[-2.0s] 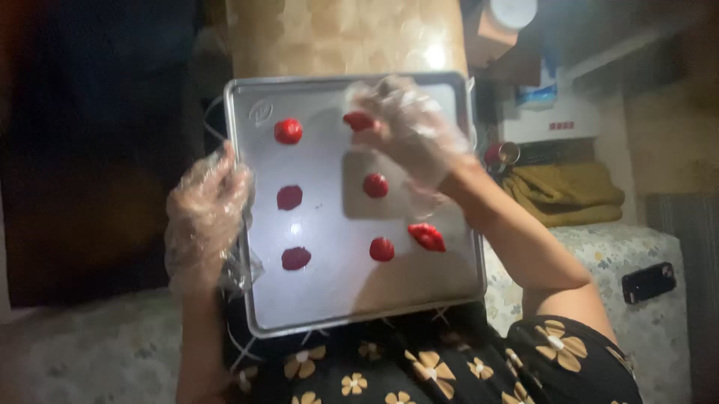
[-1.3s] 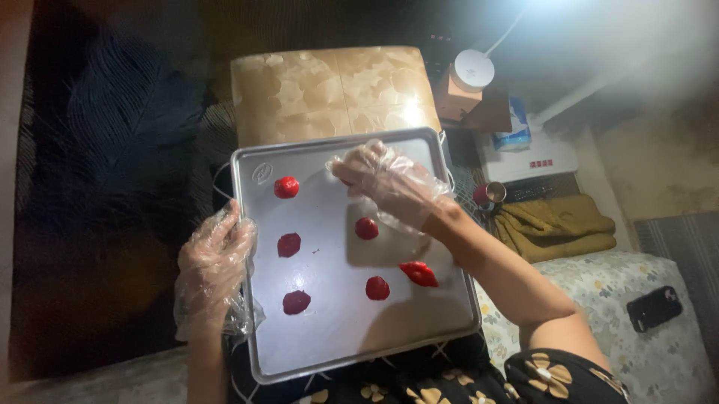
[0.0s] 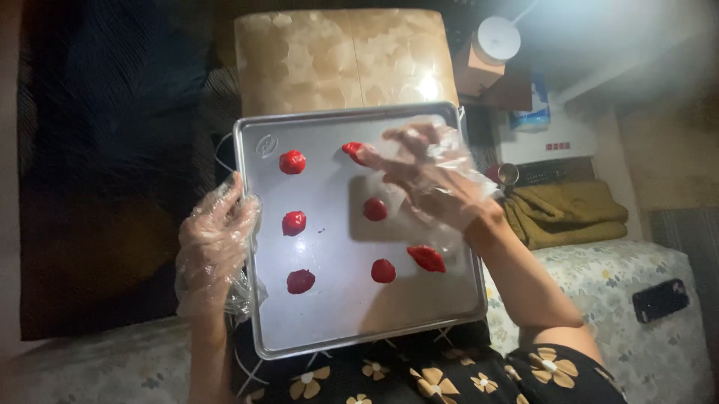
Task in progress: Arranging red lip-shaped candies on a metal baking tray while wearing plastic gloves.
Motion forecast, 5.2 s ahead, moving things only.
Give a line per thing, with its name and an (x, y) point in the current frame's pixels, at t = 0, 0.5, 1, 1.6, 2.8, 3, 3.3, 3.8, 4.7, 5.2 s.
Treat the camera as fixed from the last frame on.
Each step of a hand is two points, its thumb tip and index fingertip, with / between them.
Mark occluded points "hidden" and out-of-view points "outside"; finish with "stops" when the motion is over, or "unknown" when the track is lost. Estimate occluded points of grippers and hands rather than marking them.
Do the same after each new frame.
left hand: (257, 208)/(248, 189) (256, 213)/(242, 185) (255, 222)/(254, 203) (254, 196)/(242, 176) (289, 93)/(287, 108) (279, 115)/(289, 123) (288, 132)/(291, 124) (285, 129)/(295, 120) (293, 122)/(290, 126) (281, 115)/(291, 120)
right hand: (383, 180)/(360, 156) (369, 172)/(343, 151) (363, 163)/(335, 138) (363, 156)/(348, 134) (504, 214)/(427, 124) (398, 190)/(366, 168) (377, 176)/(350, 150) (349, 172)/(340, 147) (415, 166)/(349, 159) (410, 158)/(360, 160)

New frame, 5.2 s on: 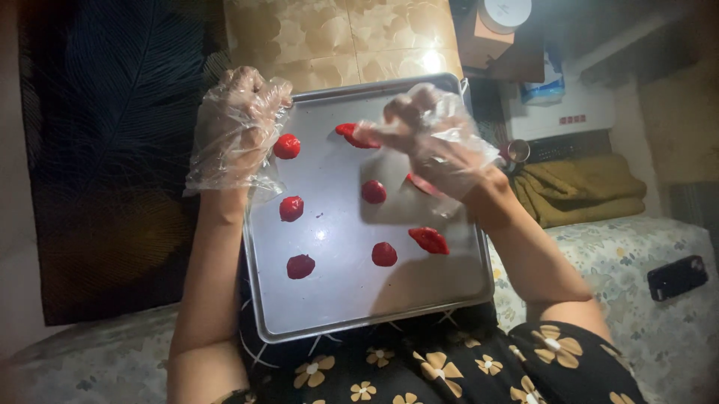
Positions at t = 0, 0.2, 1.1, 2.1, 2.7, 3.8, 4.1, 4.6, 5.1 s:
left hand: (273, 96)/(284, 101) (277, 98)/(284, 104) (275, 97)/(285, 97) (267, 97)/(282, 101) (273, 98)/(284, 107) (272, 110)/(284, 102) (269, 95)/(283, 105) (278, 94)/(288, 83) (321, 130)/(319, 87)
right hand: (410, 136)/(356, 140) (368, 154)/(364, 145) (335, 136)/(347, 125) (427, 144)/(393, 125) (360, 131)/(363, 124) (344, 87)/(355, 115) (410, 122)/(354, 125) (412, 117)/(378, 116) (406, 130)/(345, 129)

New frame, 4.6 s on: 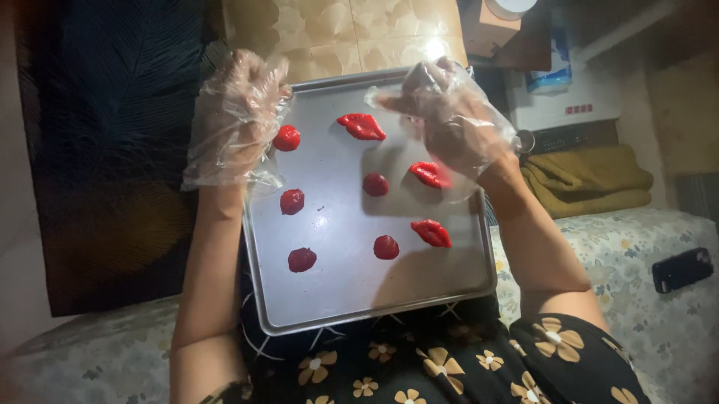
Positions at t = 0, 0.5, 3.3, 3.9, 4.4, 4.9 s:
red lip-shaped candy: (362, 127) (364, 125) (377, 130) (367, 125) (365, 123) (376, 122)
left hand: (278, 82)/(288, 70) (322, 119)/(320, 74) (374, 108)/(374, 111) (352, 128)/(360, 106) (340, 107)/(328, 119) (302, 93)/(318, 86)
right hand: (416, 106)/(381, 105) (410, 119)/(347, 118) (529, 156)/(528, 160) (531, 157)/(530, 162) (530, 162)/(529, 167) (528, 163)/(543, 172)

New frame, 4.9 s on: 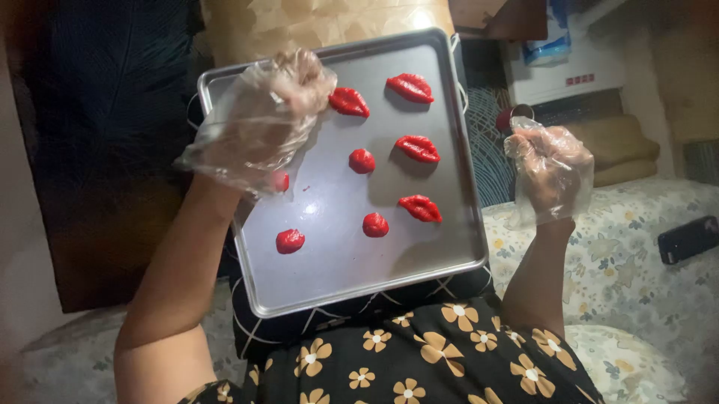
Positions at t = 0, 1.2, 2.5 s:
left hand: (268, 75)/(284, 67) (312, 68)/(311, 68) (339, 104)/(350, 57)
right hand: (516, 138)/(530, 146) (511, 138)/(509, 139) (507, 141)/(505, 145)

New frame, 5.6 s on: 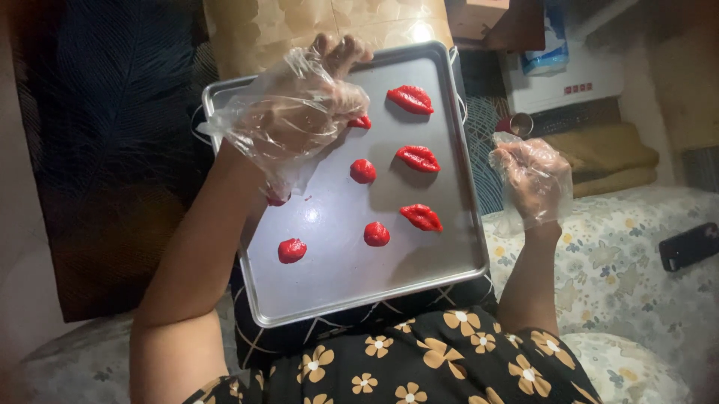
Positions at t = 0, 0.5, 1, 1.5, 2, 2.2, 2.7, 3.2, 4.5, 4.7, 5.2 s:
left hand: (280, 100)/(327, 39) (343, 104)/(336, 100) (277, 101)/(255, 76) (268, 185)/(253, 164) (272, 184)/(253, 161) (268, 186)/(256, 162) (276, 179)/(253, 162) (275, 180)/(255, 162) (271, 180)/(255, 165) (275, 178)/(254, 163) (267, 183)/(254, 166)
right hand: (500, 149)/(499, 151) (502, 149)/(498, 151) (509, 136)/(508, 128) (361, 179)/(342, 155) (383, 186)/(343, 168) (399, 188)/(346, 166) (384, 184)/(351, 173) (379, 188)/(342, 173) (381, 179)/(360, 173) (384, 177)/(360, 179) (380, 184)/(358, 166)

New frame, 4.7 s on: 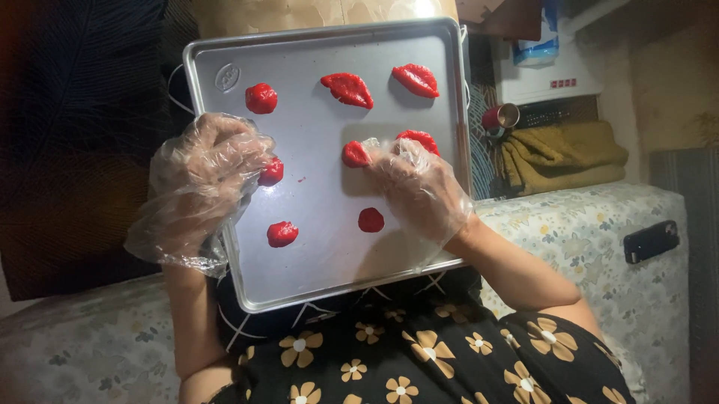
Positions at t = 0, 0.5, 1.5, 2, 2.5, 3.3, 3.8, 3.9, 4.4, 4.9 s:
left hand: (267, 155)/(243, 136) (257, 159)/(244, 139) (253, 158)/(246, 140) (251, 158)/(246, 140) (255, 155)/(245, 140) (255, 153)/(242, 137) (248, 153)/(248, 140) (253, 155)/(247, 139) (259, 153)/(247, 141) (252, 154)/(242, 139)
right hand: (386, 160)/(361, 161) (381, 167)/(359, 147) (385, 170)/(352, 150) (392, 164)/(390, 150) (343, 168)/(338, 145) (421, 159)/(348, 128) (414, 166)/(345, 151) (404, 175)/(344, 152) (378, 174)/(360, 152) (397, 189)/(360, 167)

